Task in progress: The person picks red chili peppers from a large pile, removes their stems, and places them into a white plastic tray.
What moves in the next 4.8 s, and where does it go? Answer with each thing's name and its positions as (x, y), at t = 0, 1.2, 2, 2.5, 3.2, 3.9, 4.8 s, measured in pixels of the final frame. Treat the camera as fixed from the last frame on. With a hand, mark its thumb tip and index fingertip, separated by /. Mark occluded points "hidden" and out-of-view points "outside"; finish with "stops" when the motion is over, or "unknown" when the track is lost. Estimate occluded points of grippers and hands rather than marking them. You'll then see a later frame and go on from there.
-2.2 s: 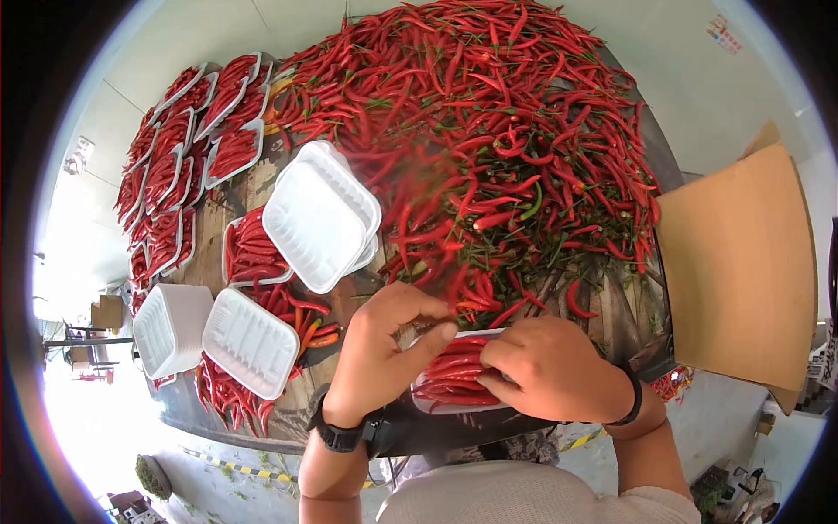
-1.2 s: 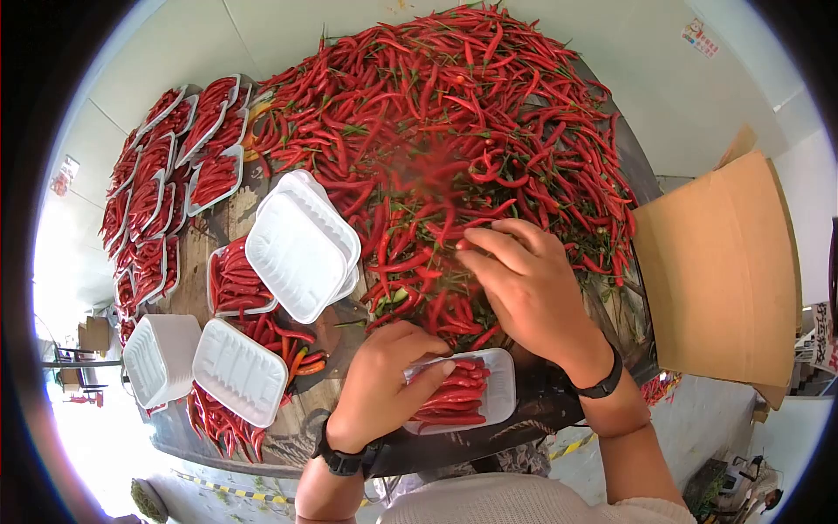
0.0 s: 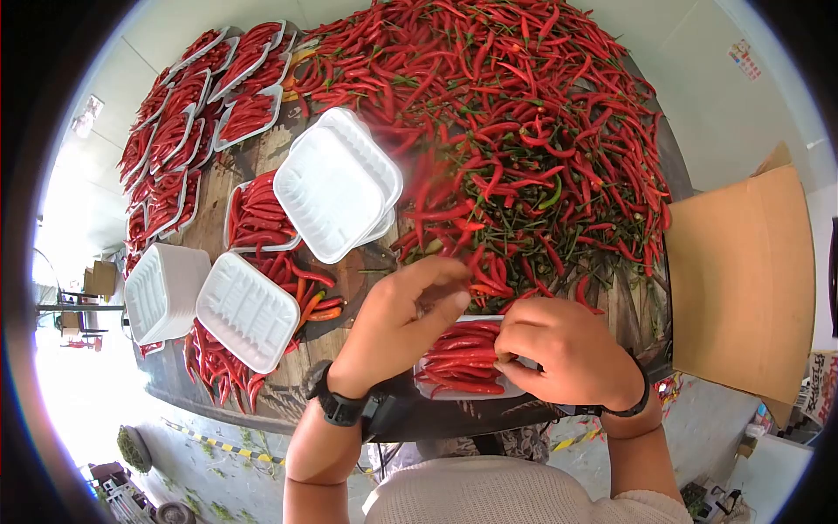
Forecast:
curved red chili: (538, 177) (543, 175) (479, 314) (476, 322) hidden hidden hidden
long curved red chili: hidden hidden hidden hidden hidden (577, 168) (467, 360)
left hand: (463, 297)/(461, 275) (454, 287)/(456, 284) (449, 283)/(447, 276) (467, 312)/(467, 296) (472, 307)/(465, 290) (465, 297)/(464, 286) (470, 338)/(476, 322)
right hand: (504, 360)/(509, 352) (567, 168)/(573, 148) (506, 322)/(515, 309) (485, 333)/(496, 319) (584, 219)/(588, 209) (604, 219)/(618, 220) (502, 316)/(515, 292)

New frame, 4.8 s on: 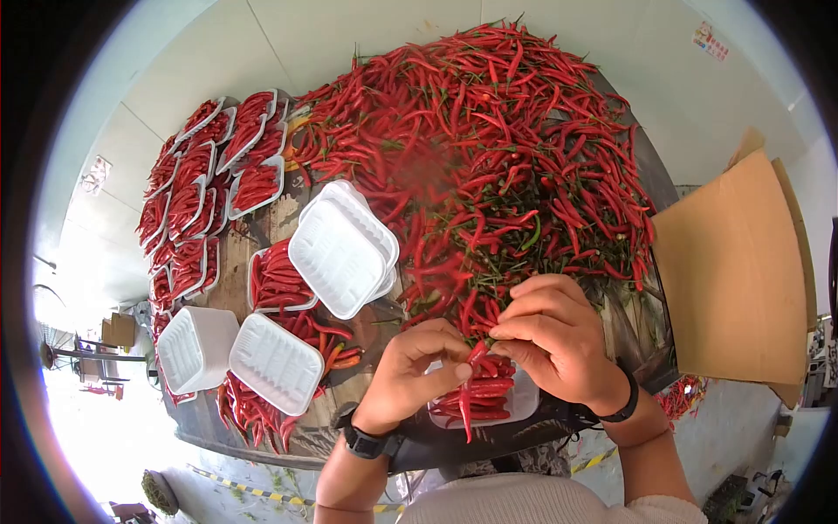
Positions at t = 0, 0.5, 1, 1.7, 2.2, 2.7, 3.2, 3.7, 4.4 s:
long curved red chili: (466, 390) (469, 402) (450, 398) (474, 391) (468, 362) (469, 362) (470, 361) (474, 363) hidden
left hand: (467, 371)/(472, 357) (474, 385)/(474, 372) (461, 390)/(464, 376) (483, 408)/(479, 391) (475, 369)/(466, 356) (479, 379)/(480, 350) (474, 365)/(474, 350) (469, 352)/(466, 342) (459, 340)/(455, 332)
right hand: (491, 351)/(497, 330) (491, 366)/(506, 347) (566, 329)/(567, 330) (511, 395)/(512, 367) (508, 413)/(506, 398) (519, 401)/(516, 395) (538, 294)/(539, 282) (538, 296)/(533, 278) (544, 279)/(552, 262)

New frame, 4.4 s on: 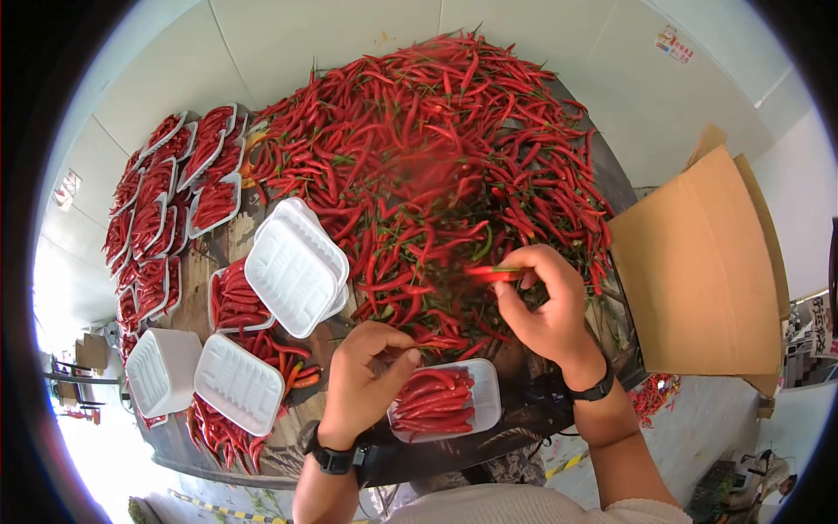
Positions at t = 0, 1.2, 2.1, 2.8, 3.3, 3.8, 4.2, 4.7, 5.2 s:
slim red chili: (494, 274) (800, 271) hidden hidden hidden hidden hidden hidden hidden
handful of red chilies: hidden (554, 170) (455, 156) (440, 219) (463, 255) (516, 232) stops
plump red chili: hidden hidden hidden hidden hidden hidden hidden (500, 248) (434, 337)
left hand: (413, 354)/(410, 347) (418, 352)/(415, 348) (420, 348)/(417, 342) (427, 358)/(422, 340) (414, 347)/(411, 335) (412, 353)/(408, 342) (413, 350)/(405, 326) (411, 350)/(404, 330) (410, 347)/(398, 324)
right hand: (496, 290)/(503, 273) (807, 291)/(813, 287) (457, 211)/(450, 140) (457, 254)/(437, 216) (492, 292)/(486, 256) (548, 233)/(547, 213) (506, 286)/(501, 271) (522, 253)/(530, 241) (454, 344)/(457, 329)

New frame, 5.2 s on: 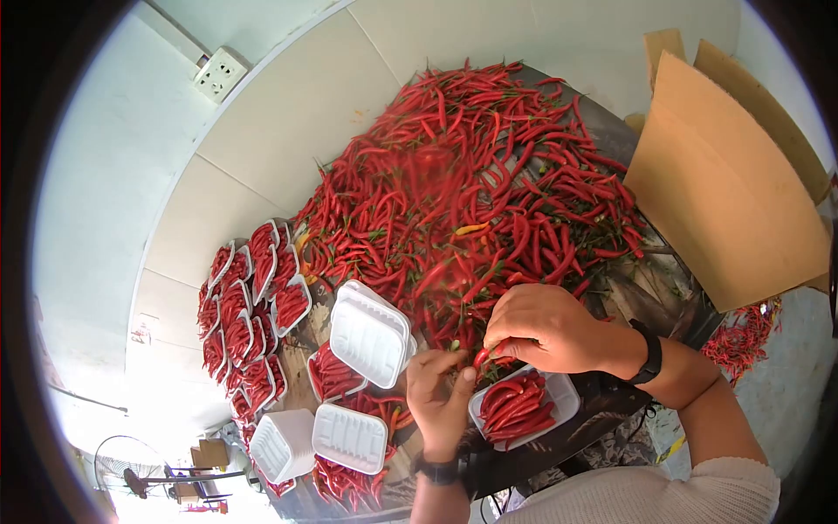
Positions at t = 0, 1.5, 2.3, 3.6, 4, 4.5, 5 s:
plump red chili: (483, 355) (479, 362) (488, 374) hidden hidden hidden hidden
red chili with green stem: hidden hidden hidden hidden (517, 311) (478, 362) (482, 363)
left hand: (471, 369)/(455, 353) (471, 375)/(469, 368) (489, 381)/(482, 371) (470, 370)/(472, 354) (471, 371)/(473, 359) (486, 374)/(470, 358) (485, 377)/(475, 364)
right hand: (498, 356)/(492, 344) (519, 290)/(520, 281) (501, 380)/(491, 363) (538, 335)/(536, 321) (529, 324)/(511, 306) (491, 348)/(490, 336) (489, 352)/(493, 348)

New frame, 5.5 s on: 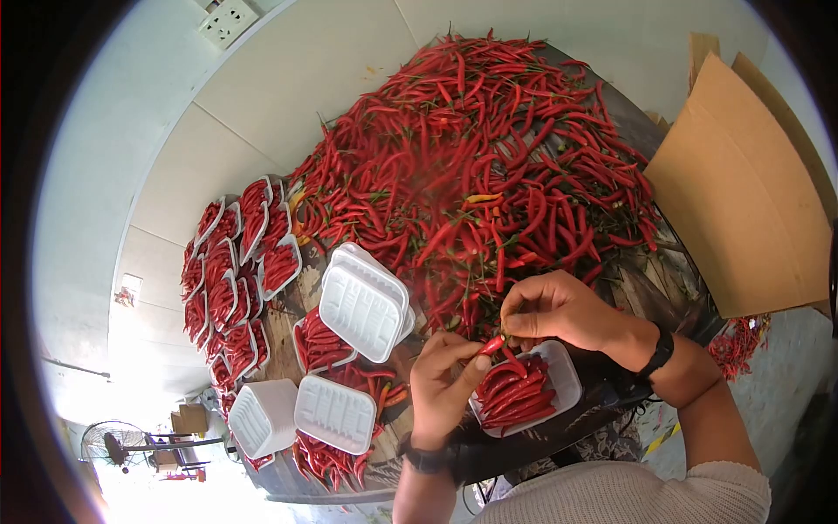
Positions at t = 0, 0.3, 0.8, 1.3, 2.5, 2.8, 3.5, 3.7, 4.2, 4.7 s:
red chili with green stem: (491, 346) (484, 345) (500, 372) (505, 368) hidden hidden hidden hidden hidden hidden
tapered red chili: hidden hidden hidden hidden (508, 279) (521, 276) (488, 339) (489, 338) (487, 336) (463, 363)
glossy red chili with green stem: hidden hidden hidden hidden hidden hidden hidden hidden (518, 246) (492, 333)
left hand: (488, 360)/(481, 346) (480, 359)/(475, 347) (503, 376)/(496, 364) (494, 364)/(495, 359) (497, 362)/(500, 359) (495, 360)/(496, 355) (492, 354)/(480, 339) (494, 353)/(482, 339) (490, 351)/(476, 336) (489, 361)/(466, 339)
right hand: (506, 323)/(503, 326) (566, 229)/(569, 218) (522, 375)/(519, 358) (539, 403)/(537, 387) (520, 288)/(513, 273) (532, 269)/(519, 235) (515, 280)/(508, 267) (525, 228)/(512, 215) (521, 256)/(514, 238) (494, 348)/(487, 323)

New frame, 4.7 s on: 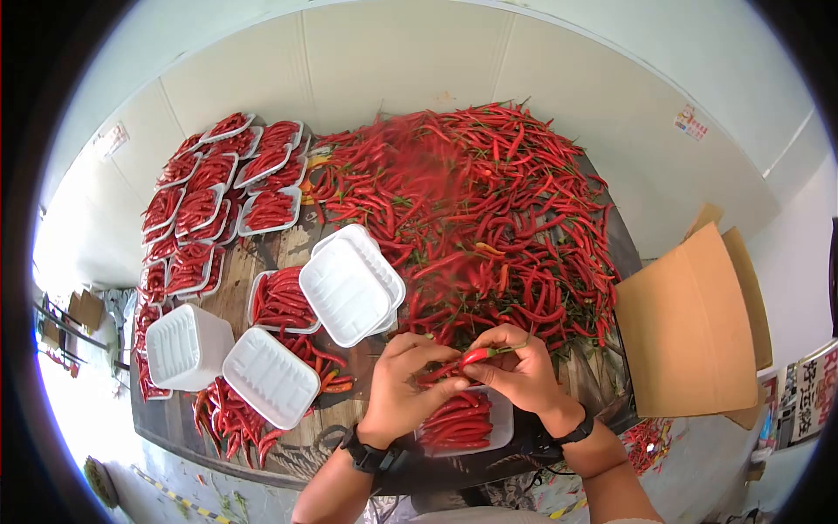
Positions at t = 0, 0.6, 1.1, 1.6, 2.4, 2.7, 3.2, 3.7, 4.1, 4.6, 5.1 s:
glossy red chili with green stem: (473, 356) (460, 358) (465, 363) (466, 371) (468, 372) (470, 375) (469, 379) hidden hidden hidden hidden
long bent red chili: hidden hidden hidden hidden hidden hidden hidden (546, 352) (771, 303) hidden hidden
red chili: hidden hidden hidden hidden hidden hidden hidden hidden hidden (571, 307) (461, 338)
left hand: (460, 379)/(448, 354) (456, 377)/(447, 368) (459, 382)/(451, 373) (462, 393)/(457, 382) (460, 392)/(450, 382) (460, 396)/(457, 382) (460, 395)/(452, 385) (462, 396)/(460, 385) (461, 387)/(460, 382) (453, 380)/(450, 375) (433, 356)/(413, 331)
right hand: (470, 369)/(472, 346) (479, 359)/(487, 338) (478, 358)/(488, 353) (486, 359)/(482, 365) (478, 368)/(486, 357) (486, 366)/(484, 366) (556, 360)/(563, 335) (558, 359)/(566, 340) (788, 322)/(796, 324) (571, 314)/(566, 300) (485, 340)/(486, 328)

